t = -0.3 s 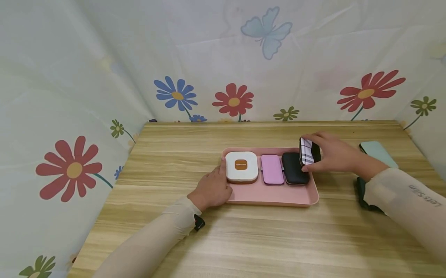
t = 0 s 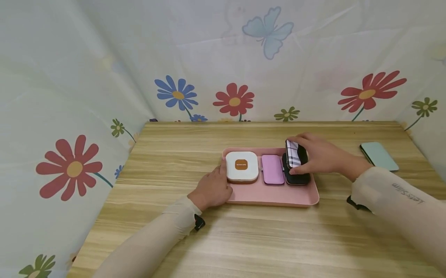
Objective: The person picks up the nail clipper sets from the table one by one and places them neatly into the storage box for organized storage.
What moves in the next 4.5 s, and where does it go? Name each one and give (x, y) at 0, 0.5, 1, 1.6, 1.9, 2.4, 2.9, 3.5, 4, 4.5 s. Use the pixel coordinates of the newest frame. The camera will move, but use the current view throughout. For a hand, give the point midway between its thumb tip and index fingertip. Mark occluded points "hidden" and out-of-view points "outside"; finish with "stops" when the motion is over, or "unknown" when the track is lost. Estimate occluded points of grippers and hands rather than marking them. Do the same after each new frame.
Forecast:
plaid and black nail clipper case: (296, 154) (278, 162) (271, 167) (269, 166) (270, 167) (271, 165) (267, 173) stops
right hand: (289, 155) (274, 163) (266, 167) (266, 169) (266, 169) (278, 165) (317, 169) (366, 188) (384, 197) (373, 190)

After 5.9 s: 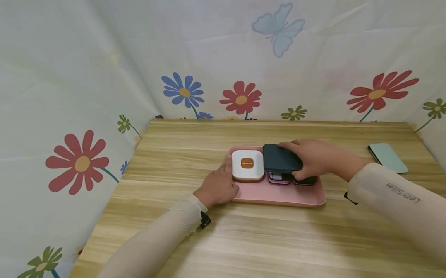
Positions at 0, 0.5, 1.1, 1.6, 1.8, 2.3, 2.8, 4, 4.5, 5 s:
dark green nail clipper case: (282, 158) (264, 163) (250, 162) stops
mint green nail clipper case: (388, 158) (388, 158) (388, 158) (388, 158) (388, 158) (388, 158) (388, 158) (380, 152) (369, 150) (333, 145)
right hand: (286, 159) (269, 163) (256, 162) (250, 161) (250, 162) (250, 162) (277, 150) (378, 151) (366, 151) (330, 147)

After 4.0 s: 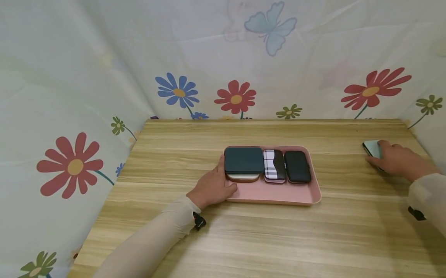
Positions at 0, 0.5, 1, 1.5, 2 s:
mint green nail clipper case: (374, 150) (363, 148) (327, 144) (293, 157) (285, 161)
right hand: (373, 149) (361, 149) (324, 146) (291, 159) (283, 162)

